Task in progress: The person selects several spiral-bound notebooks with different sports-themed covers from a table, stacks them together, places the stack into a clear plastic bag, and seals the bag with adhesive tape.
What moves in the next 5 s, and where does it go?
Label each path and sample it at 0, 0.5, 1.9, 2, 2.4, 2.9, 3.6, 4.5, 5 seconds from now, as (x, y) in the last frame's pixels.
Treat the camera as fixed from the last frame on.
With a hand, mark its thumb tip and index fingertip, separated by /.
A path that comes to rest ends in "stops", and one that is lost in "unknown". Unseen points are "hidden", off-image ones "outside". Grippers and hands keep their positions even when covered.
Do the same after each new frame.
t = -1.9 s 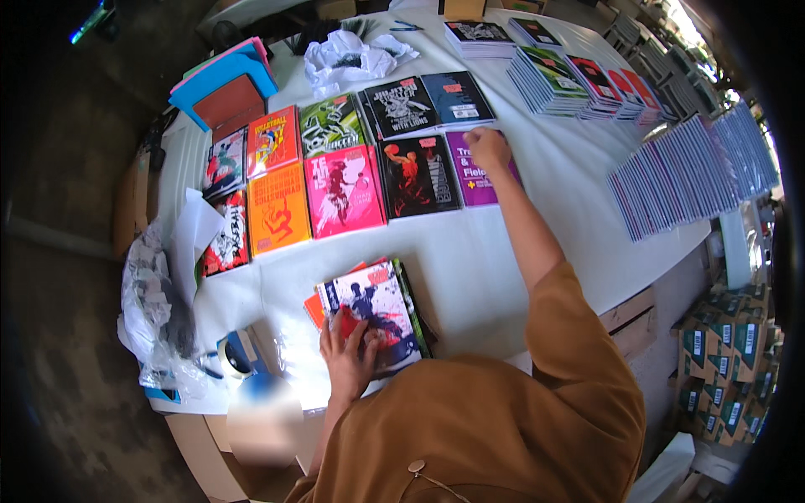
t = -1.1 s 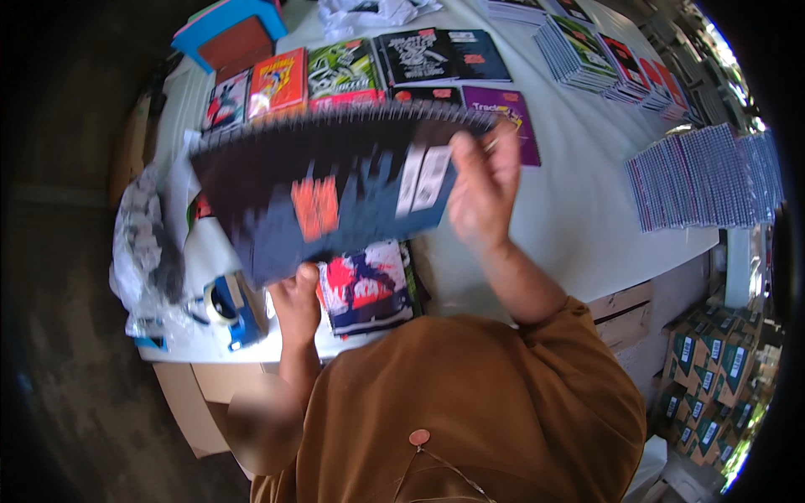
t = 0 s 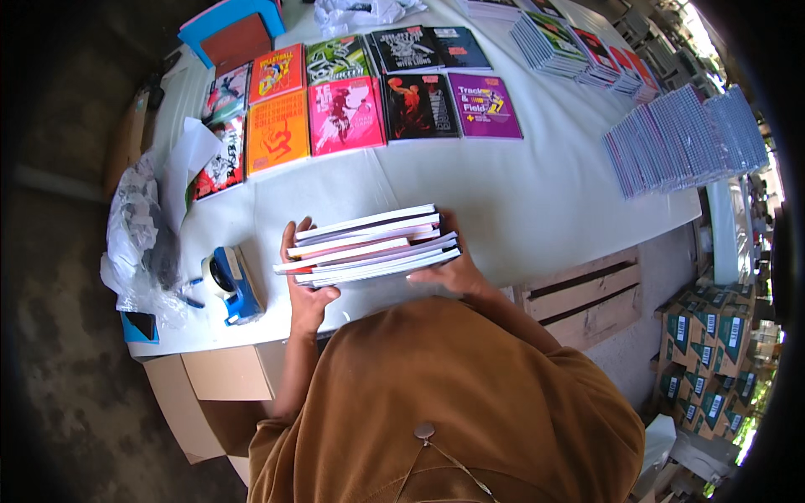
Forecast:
dark blue spiral notebook: (380, 268) (391, 265) (392, 265) (393, 264) (398, 258) (391, 285) (384, 270) (396, 274) (397, 278)
stack of sports-themed spiral notebooks: (370, 245) (388, 246) (387, 245) (389, 245) (387, 232) (380, 236) (365, 233) (389, 251) (390, 258)
left hand: (338, 297)/(288, 225) (373, 294)/(330, 226) (373, 281)/(339, 242) (373, 282)/(341, 242) (374, 255)/(350, 206) (416, 213)/(414, 163) (359, 275)/(356, 246) (379, 287)/(345, 245) (379, 291)/(335, 256)
right hand: (410, 278)/(425, 212) (428, 271)/(423, 206) (426, 263)/(431, 204) (427, 263)/(432, 205) (443, 243)/(451, 188) (401, 299)/(415, 253) (403, 260)/(424, 196) (411, 278)/(423, 213) (412, 276)/(420, 219)

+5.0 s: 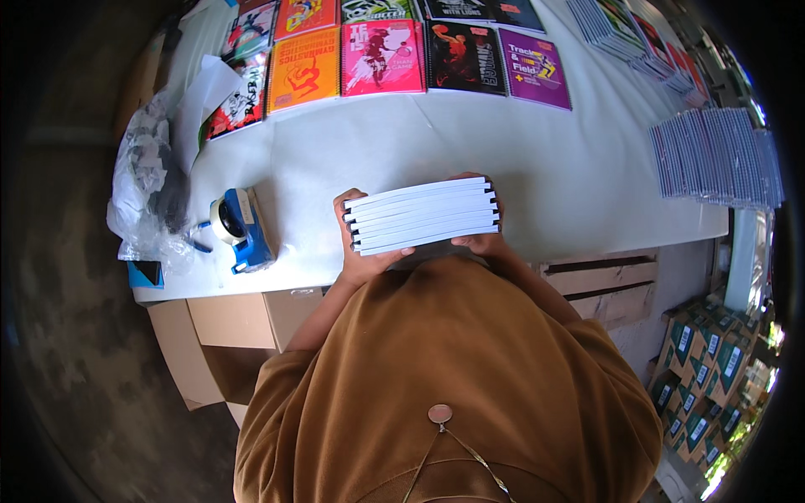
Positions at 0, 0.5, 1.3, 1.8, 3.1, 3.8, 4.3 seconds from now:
dark blue spiral notebook: (428, 238) (422, 240) (405, 180) stops
stack of sports-themed spiral notebooks: (421, 215) (415, 217) (402, 185) stops
left hand: (405, 248)/(361, 204) (409, 246)/(367, 204) (377, 200)/(369, 212) (377, 196)/(356, 218) (288, 190)/(276, 193) (318, 232)/(310, 237) (355, 202)/(342, 224)
right hand: (445, 239)/(461, 178) (442, 241)/(460, 179) (425, 197)/(441, 212) (427, 192)/(444, 223) (502, 175)/(497, 164) (506, 175)/(498, 171) (435, 186)/(440, 195)

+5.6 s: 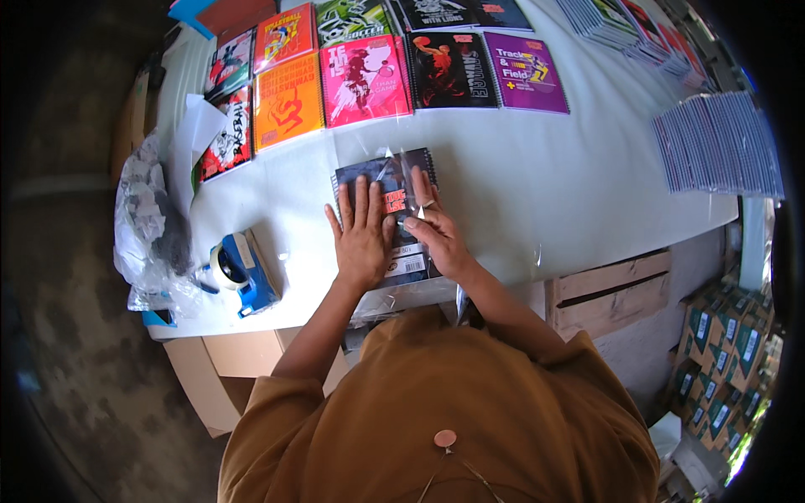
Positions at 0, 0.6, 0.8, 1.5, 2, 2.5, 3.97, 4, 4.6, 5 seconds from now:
stack of sports-themed spiral notebooks: (390, 218) (390, 218) (390, 218) (390, 218) (390, 218) (390, 218) (363, 201) (363, 203) (381, 191) (367, 188)
clear plastic wrapping sheet: (392, 220) (394, 222) (394, 222) (396, 221) (397, 222) (399, 222) (362, 194) (363, 197) (382, 191) (367, 188)
left hand: (390, 218)/(373, 184) (439, 325)/(422, 270) (394, 321)/(381, 292) (253, 330)/(262, 318) (262, 324)/(274, 319) (315, 239)/(324, 245) (403, 255)/(347, 176) (397, 265)/(334, 175) (341, 180)/(348, 166) (362, 223)/(371, 234)
right hand: (409, 223)/(405, 227) (391, 239)/(399, 238) (395, 244)/(395, 241) (402, 241)/(384, 170) unknown

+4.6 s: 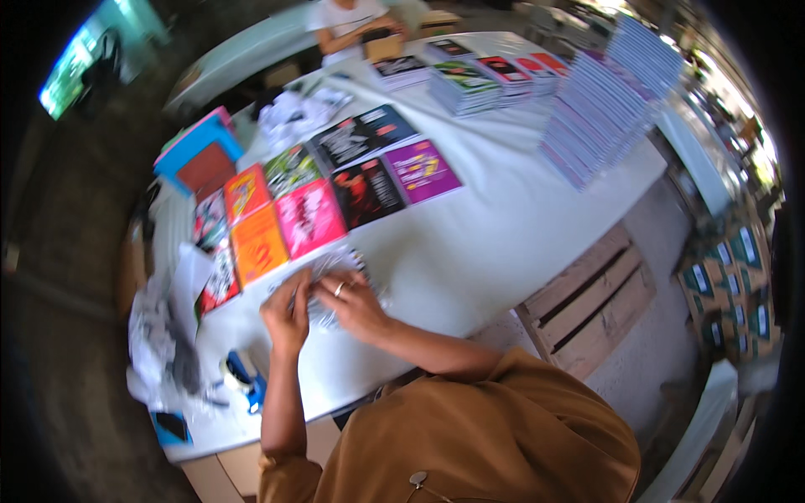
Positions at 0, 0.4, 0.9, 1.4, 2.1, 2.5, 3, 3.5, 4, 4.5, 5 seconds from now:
stack of sports-themed spiral notebooks: (330, 284) (320, 286) (329, 291) (328, 287) (330, 294) (325, 290) (323, 294) (322, 296) (322, 293) (304, 295) (325, 301)
clear plastic wrapping sheet: (330, 284) (322, 286) (344, 285) (342, 274) (340, 291) (334, 286) (340, 287) (344, 284) (336, 284) (294, 298) (315, 296)
left hand: (303, 282)/(305, 273) (325, 312)/(331, 316) (248, 398)/(253, 399) (295, 323)/(264, 306) (262, 297)/(270, 264) (318, 285)/(317, 275) (237, 398)/(231, 397) (277, 430)/(283, 435) (338, 304)/(350, 327) (293, 338)/(320, 315) (252, 282)/(255, 291)
right hand: (329, 301)/(315, 286) (339, 298)/(328, 292) (342, 295)/(343, 300) (343, 271)/(358, 224) (338, 304)/(315, 286) (339, 291)/(321, 279) (341, 299)/(339, 302) (342, 294)/(342, 300) (345, 302)/(324, 291) (341, 288)/(335, 234) (289, 258)/(308, 251)

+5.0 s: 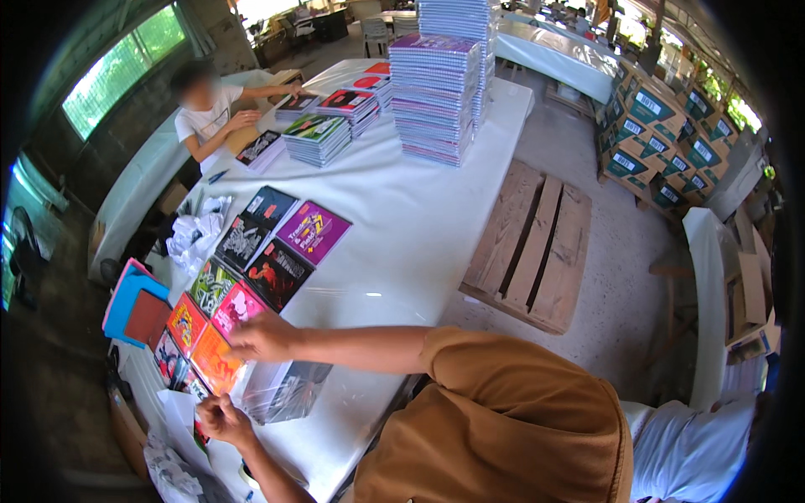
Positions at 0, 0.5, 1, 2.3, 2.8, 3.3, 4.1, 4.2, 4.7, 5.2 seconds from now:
stack of sports-themed spiral notebooks: (279, 384) (279, 384) (279, 384) (273, 378) (277, 383) (280, 384) (283, 386) (283, 386) (309, 372) (353, 83)
clear plastic wrapping sheet: (275, 384) (280, 378) (278, 377) (275, 380) (281, 384) (285, 380) (287, 384) (286, 384) (310, 374) (354, 83)
left hand: (215, 394)/(223, 401) (212, 414)/(199, 398) (178, 478)/(159, 446) (180, 371)/(190, 357) (301, 404)/(307, 408) (282, 493)/(291, 492) (304, 391)/(324, 404) (310, 397)/(328, 410) (283, 399)/(295, 380) (278, 272)/(265, 247)
right hand: (230, 363)/(242, 350) (264, 335)/(265, 330) (360, 449)/(340, 450) (294, 393)/(276, 386) (298, 386)/(292, 386) (300, 379)/(300, 383) (306, 380)/(280, 384) (305, 388)/(276, 387) (345, 379)/(306, 363) (415, 97)/(398, 94)

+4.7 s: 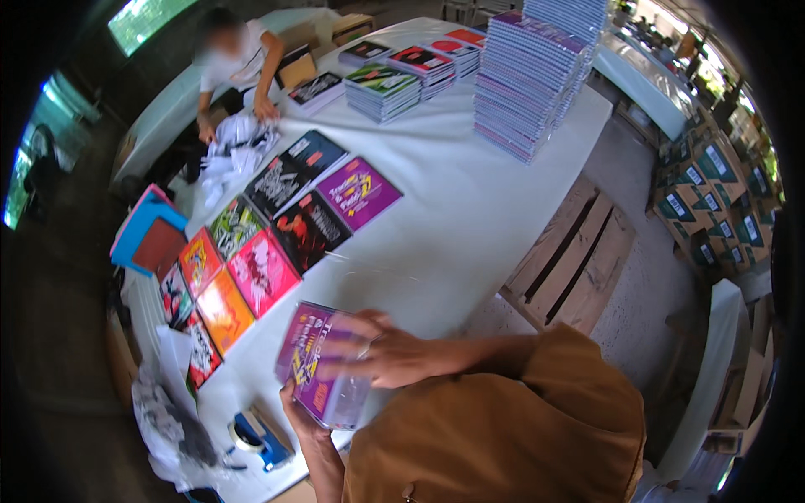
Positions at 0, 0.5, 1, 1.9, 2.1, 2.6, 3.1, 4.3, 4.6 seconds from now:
stack of sports-themed spiral notebooks: (324, 365) (449, 37) (534, 20) (487, 66) stops
clear plastic wrapping sheet: (324, 365) (449, 37) (534, 20) (487, 66) stops
clear plastic wrapping sheet: (371, 333) (371, 333) (371, 333) (372, 344) (361, 342) (357, 342) (347, 351) (334, 344) (331, 360)
left hand: (288, 380)/(304, 359) (316, 267)/(302, 219) (311, 354)/(306, 344) (314, 385)/(281, 383) (307, 383)/(280, 381) (320, 381)/(303, 380) (308, 377)/(275, 374) (253, 343)/(225, 347) (335, 368)/(301, 364)
right hand: (361, 377)/(325, 361) (522, 87)/(499, 74) (586, 18)/(577, 21) (412, 293)/(412, 263) (375, 301)/(375, 267) (396, 321)/(399, 298) (380, 326)/(382, 285) (371, 248)/(371, 239) (359, 320)/(353, 283)

